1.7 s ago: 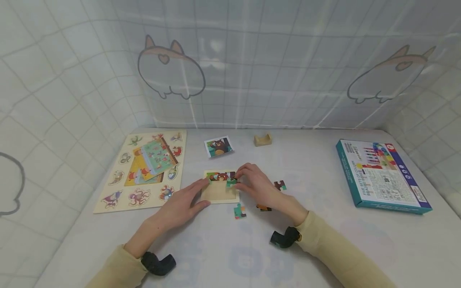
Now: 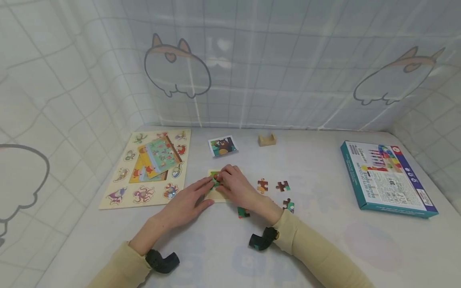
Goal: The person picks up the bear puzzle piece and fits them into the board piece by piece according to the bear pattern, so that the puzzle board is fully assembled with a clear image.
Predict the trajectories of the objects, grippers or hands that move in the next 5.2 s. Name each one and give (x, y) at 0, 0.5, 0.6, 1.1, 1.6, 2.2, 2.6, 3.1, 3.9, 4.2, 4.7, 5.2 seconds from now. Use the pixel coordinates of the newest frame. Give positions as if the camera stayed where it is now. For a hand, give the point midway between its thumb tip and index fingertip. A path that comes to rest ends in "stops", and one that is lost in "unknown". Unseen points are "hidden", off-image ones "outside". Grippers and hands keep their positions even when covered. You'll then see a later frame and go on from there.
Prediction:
right hand: (210, 187) (210, 187) (210, 188) (218, 180) (220, 178) (220, 178) (220, 178) (234, 174) (262, 184) (261, 187) stops

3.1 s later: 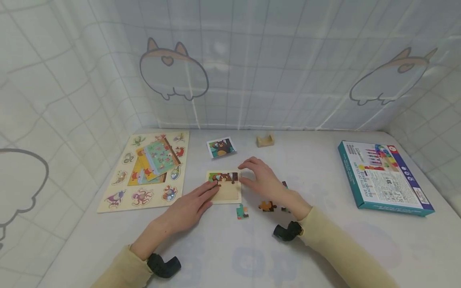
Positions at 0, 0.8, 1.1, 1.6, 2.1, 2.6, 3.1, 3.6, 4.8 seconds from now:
brown and orange center puzzle piece: (261, 184) (261, 184) (261, 184) (261, 185) (262, 185) (261, 186) (260, 185) (240, 183) (222, 185)
right hand: (233, 175) (261, 185) (259, 188) (259, 189) (259, 188) (259, 188) (259, 187) (239, 184) (220, 185)

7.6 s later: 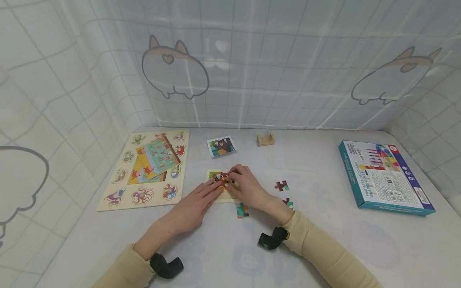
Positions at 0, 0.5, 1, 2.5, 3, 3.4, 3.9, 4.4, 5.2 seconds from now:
dark brown and green puzzle piece: (282, 186) (282, 186) (282, 186) (282, 186) (281, 186) (281, 185) (276, 181) (251, 181) (233, 183)
right hand: (219, 186) (220, 185) (236, 181) (281, 187) (281, 188) (282, 187) (276, 183) (250, 182) (230, 182)

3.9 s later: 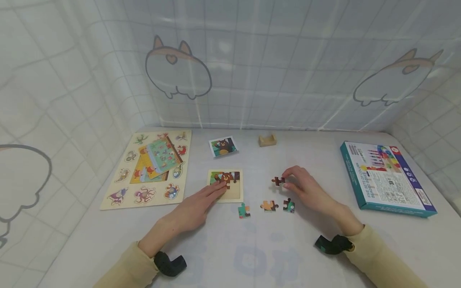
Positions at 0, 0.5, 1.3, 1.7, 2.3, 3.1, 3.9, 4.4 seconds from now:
dark brown and green puzzle piece: (278, 182) (253, 181) (235, 183) stops
right hand: (278, 183) (252, 182) (231, 182) (231, 185) stops

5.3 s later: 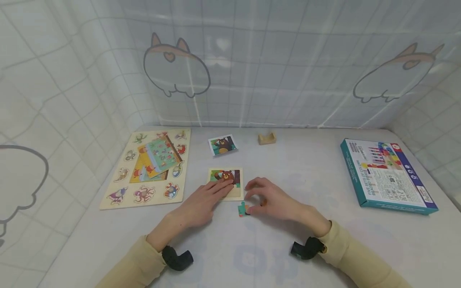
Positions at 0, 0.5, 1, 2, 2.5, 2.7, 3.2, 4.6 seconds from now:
teal and orange corner puzzle piece: (243, 210) (244, 209) (244, 210) (244, 209) (243, 208) (240, 202) (222, 190) (217, 189)
left hand: (216, 196) (216, 197) (214, 194) (205, 194) (207, 193) (208, 193) (207, 192) (207, 196)
right hand: (240, 208) (240, 214) (241, 214) (241, 213) (240, 211) (237, 206) (219, 195) (214, 194)

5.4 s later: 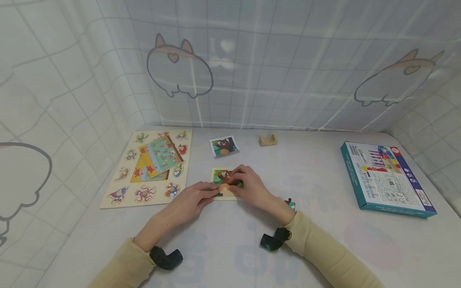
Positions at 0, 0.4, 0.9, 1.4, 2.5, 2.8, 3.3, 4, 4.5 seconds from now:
right hand: (222, 188) (223, 188) (222, 188) (224, 190) (264, 204) (265, 208) stops

